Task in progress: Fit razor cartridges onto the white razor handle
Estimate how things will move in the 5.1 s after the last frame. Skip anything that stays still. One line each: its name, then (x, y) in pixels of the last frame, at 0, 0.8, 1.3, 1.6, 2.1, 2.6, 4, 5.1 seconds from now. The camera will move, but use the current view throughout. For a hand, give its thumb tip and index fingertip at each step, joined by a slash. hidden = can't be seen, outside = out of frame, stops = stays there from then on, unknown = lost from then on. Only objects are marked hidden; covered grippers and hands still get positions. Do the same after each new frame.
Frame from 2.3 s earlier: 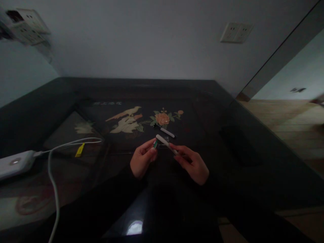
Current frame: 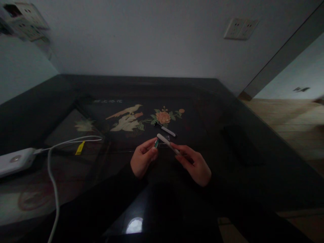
white cleaning brush: (170, 145) (168, 149) (169, 147) (166, 153) (170, 146) (167, 150) stops
right hand: (176, 155)/(169, 146) (175, 160)/(167, 150) (176, 158)/(168, 148) (173, 164)/(165, 154) (177, 157)/(169, 147) (174, 162)/(167, 151) stops

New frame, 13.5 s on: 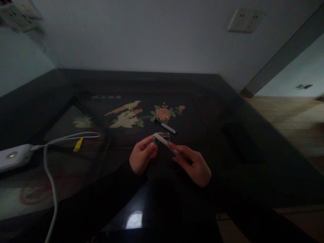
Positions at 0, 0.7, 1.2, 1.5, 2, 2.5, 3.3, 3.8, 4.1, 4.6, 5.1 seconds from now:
white cleaning brush: (168, 144) (168, 142) (166, 147) (166, 147) (169, 142) (184, 135) (185, 143) (186, 140) stops
green and black razor cartridge: (155, 141) (154, 141) (155, 138) (156, 137) (155, 140) (158, 140) (166, 149) (170, 158) (171, 162) (172, 158) (171, 161)
left hand: (156, 142)/(161, 134) (155, 143)/(160, 135) (156, 142)/(161, 134) (156, 141)/(161, 134) (155, 144)/(160, 136) (161, 145)/(160, 136) (170, 157)/(168, 142) (173, 165)/(171, 152) (174, 168)/(174, 155) (174, 166)/(174, 155) (172, 161)/(169, 164)
right hand: (174, 158)/(167, 145) (174, 155)/(168, 143) (172, 160)/(165, 148) (172, 159)/(165, 148) (175, 155)/(168, 143) (185, 140)/(183, 127) (182, 141)/(179, 134) (173, 160)/(167, 152) (174, 160)/(169, 158) (175, 165)/(170, 165) (175, 170)/(167, 172)

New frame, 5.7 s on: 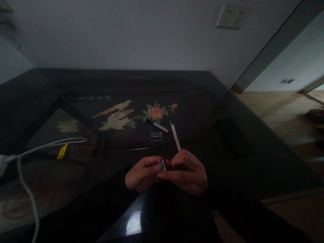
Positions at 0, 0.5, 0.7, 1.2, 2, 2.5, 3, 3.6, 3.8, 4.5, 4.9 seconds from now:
white cleaning brush: (177, 140) (177, 140) (177, 140) (177, 140) (180, 141) (173, 138) (164, 134) (168, 145) (167, 143) (168, 145) (169, 146)
green and black razor cartridge: (163, 165) (161, 168) (164, 170) (167, 170) (192, 129) (202, 129) (196, 130) (183, 134) stops
left hand: (163, 166)/(166, 167) (160, 166)/(161, 168) (164, 168)/(166, 165) (166, 168)/(165, 167) (184, 144)/(174, 143) (186, 142)/(184, 138) (157, 145)/(161, 141) (161, 158)/(164, 142) (161, 158)/(164, 142) (162, 159)/(166, 144) (162, 160)/(166, 144)
right hand: (169, 174)/(159, 178) (161, 186)/(156, 155) (163, 184)/(155, 158) (163, 185)/(157, 161) (199, 130)/(185, 129) (213, 129)/(191, 128) (203, 131)/(186, 127) (185, 136)/(174, 135) (186, 135)/(175, 135) (185, 141)/(175, 137) (186, 138)/(175, 136)

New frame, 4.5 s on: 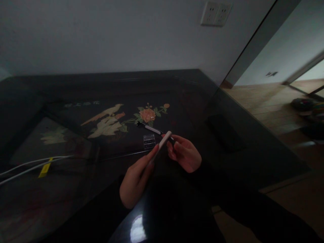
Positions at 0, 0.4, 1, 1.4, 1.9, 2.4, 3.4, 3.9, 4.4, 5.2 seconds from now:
white cleaning brush: (158, 148) (159, 150) (164, 155) (160, 151) (160, 152) (162, 154) (165, 156) (161, 152) (157, 149) (161, 151)
left hand: (153, 164)/(157, 147) (154, 165)/(158, 147) (156, 170)/(163, 153) (154, 166)/(159, 149) (155, 167)/(160, 148) (156, 169)/(162, 151) (158, 172)/(164, 153) (155, 167)/(160, 148) (154, 165)/(156, 147) (154, 166)/(159, 148)

